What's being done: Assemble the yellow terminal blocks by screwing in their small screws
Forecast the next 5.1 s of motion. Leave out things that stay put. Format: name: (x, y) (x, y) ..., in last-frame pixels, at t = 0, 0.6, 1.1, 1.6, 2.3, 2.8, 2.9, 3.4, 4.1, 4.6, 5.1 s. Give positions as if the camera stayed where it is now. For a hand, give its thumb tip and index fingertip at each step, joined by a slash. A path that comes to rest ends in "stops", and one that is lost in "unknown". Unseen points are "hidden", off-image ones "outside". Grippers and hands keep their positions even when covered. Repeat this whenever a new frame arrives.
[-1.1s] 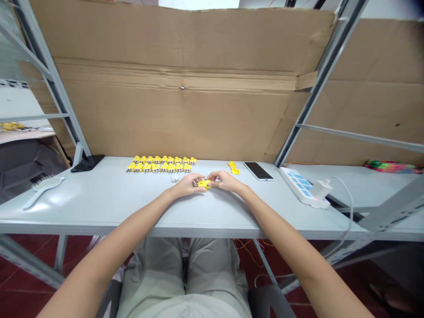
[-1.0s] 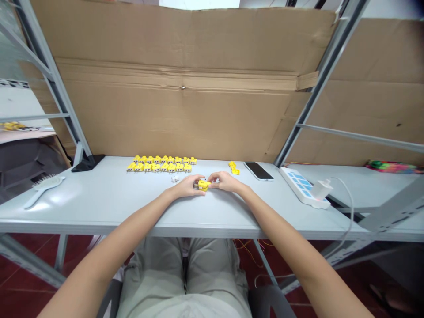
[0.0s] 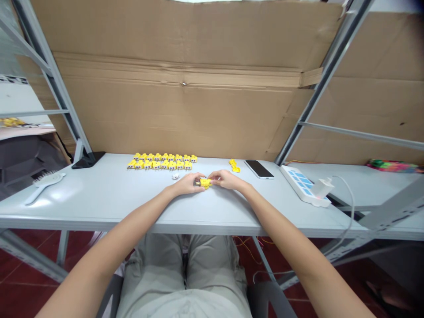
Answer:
small purple and red screwdriver: hidden hidden hidden (234, 179) (229, 164) (229, 164) (229, 164) (225, 162) (218, 166) (217, 166) (207, 166)
tiny screw: hidden hidden hidden (218, 176) (218, 176) (218, 176) (218, 176) (213, 175) (206, 178) (208, 182) hidden
left hand: (205, 190)/(206, 179) (206, 176)/(205, 177) (206, 187)/(204, 179) (207, 189)/(206, 183) (206, 189)/(205, 183) (206, 189)/(205, 184) (206, 189)/(205, 183) (207, 190)/(207, 185) stops
right hand: (210, 182)/(207, 182) (204, 176)/(206, 180) (207, 170)/(210, 178) (228, 175)/(226, 170) (226, 158)/(235, 154) (227, 159)/(235, 154) (227, 158)/(235, 154) (227, 155)/(237, 152) (218, 160)/(226, 157) (216, 161)/(223, 155) (202, 161)/(205, 154)

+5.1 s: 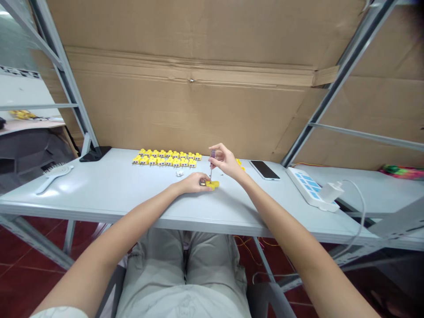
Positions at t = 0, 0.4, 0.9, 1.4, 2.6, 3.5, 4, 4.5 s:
right hand: (208, 159)/(210, 152) (211, 160)/(213, 152) (215, 158)/(219, 153) (214, 157)/(215, 152) (216, 156)/(215, 152) (216, 157)/(217, 154) (215, 158)/(216, 153) (213, 157)/(221, 154)

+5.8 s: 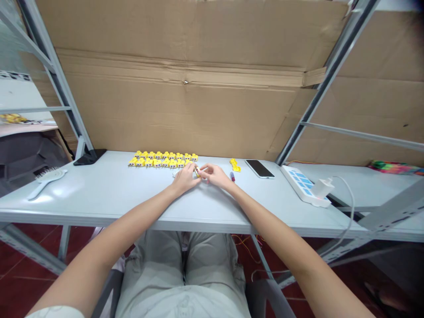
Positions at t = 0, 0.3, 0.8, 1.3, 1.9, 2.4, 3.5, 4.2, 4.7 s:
yellow terminal block base: (237, 169) (237, 169) (237, 169) (236, 168) (217, 169) (205, 187) (200, 182) (201, 177) (204, 176)
white terminal insert: (176, 174) (176, 174) hidden hidden (177, 173) (185, 174) (196, 179) (197, 173) (198, 173)
left hand: (200, 176)/(198, 171) (199, 177)/(198, 165) (194, 176)/(195, 170) (194, 174)/(195, 171) (174, 175)/(184, 174) (186, 179)/(190, 172) (197, 186)/(199, 178) (202, 179)/(200, 171) (202, 176)/(201, 172)
right hand: (198, 172)/(198, 172) (203, 171)/(201, 166) (201, 166)/(196, 163) (234, 168)/(235, 165) (216, 169)/(209, 166) (206, 182)/(199, 184) (202, 178)/(201, 180) (198, 173)/(200, 176) (205, 167)/(206, 171)

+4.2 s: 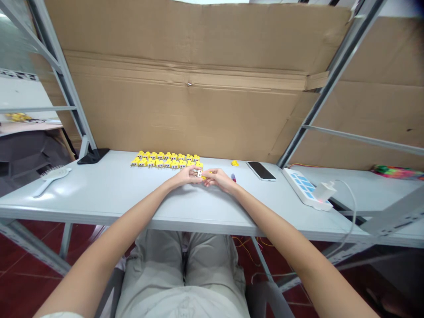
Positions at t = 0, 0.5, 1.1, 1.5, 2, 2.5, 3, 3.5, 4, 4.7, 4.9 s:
small purple and red screwdriver: (234, 179) (234, 179) (234, 179) (234, 179) (234, 179) (234, 179) (234, 179) (234, 179) (234, 179) (236, 182) (227, 165)
white terminal insert: (199, 174) (200, 174) (201, 181) stops
left hand: (204, 180)/(202, 172) (204, 177)/(203, 173) (205, 186)/(204, 181) (204, 180)/(204, 179) (202, 175)/(201, 179) (204, 188)/(203, 180) stops
right hand: (200, 174)/(201, 177) (207, 169)/(207, 172) (217, 175)/(214, 177) (205, 175)/(205, 174) (202, 177)/(204, 178) (206, 181)/(206, 183) (206, 180)/(209, 184) (207, 181)/(206, 183) (206, 181)/(206, 183) (228, 181)/(229, 176) (225, 159)/(229, 153)

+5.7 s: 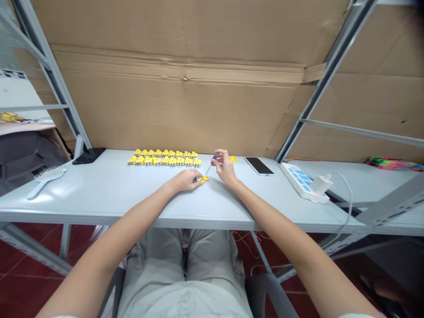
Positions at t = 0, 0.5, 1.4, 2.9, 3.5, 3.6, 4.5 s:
right hand: (212, 159)/(214, 153) (216, 154)/(222, 146) (215, 155)/(221, 148) (207, 159)/(213, 149) (210, 157)/(215, 150) stops

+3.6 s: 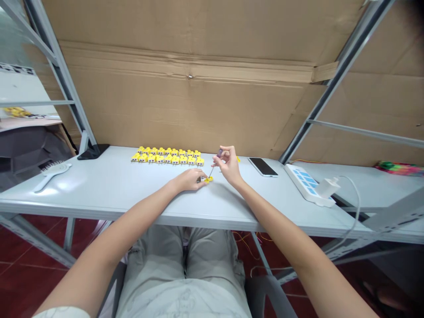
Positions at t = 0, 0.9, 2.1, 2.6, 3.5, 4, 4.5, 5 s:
small purple and red screwdriver: (215, 163) (215, 164) (214, 164) (215, 163) (214, 163) (229, 166) (232, 170) (232, 170)
right hand: (213, 157)/(219, 150) (215, 154)/(220, 150) (212, 155)/(216, 150) (212, 156)/(218, 150) (212, 155)/(217, 150) (224, 158)/(226, 155) unknown

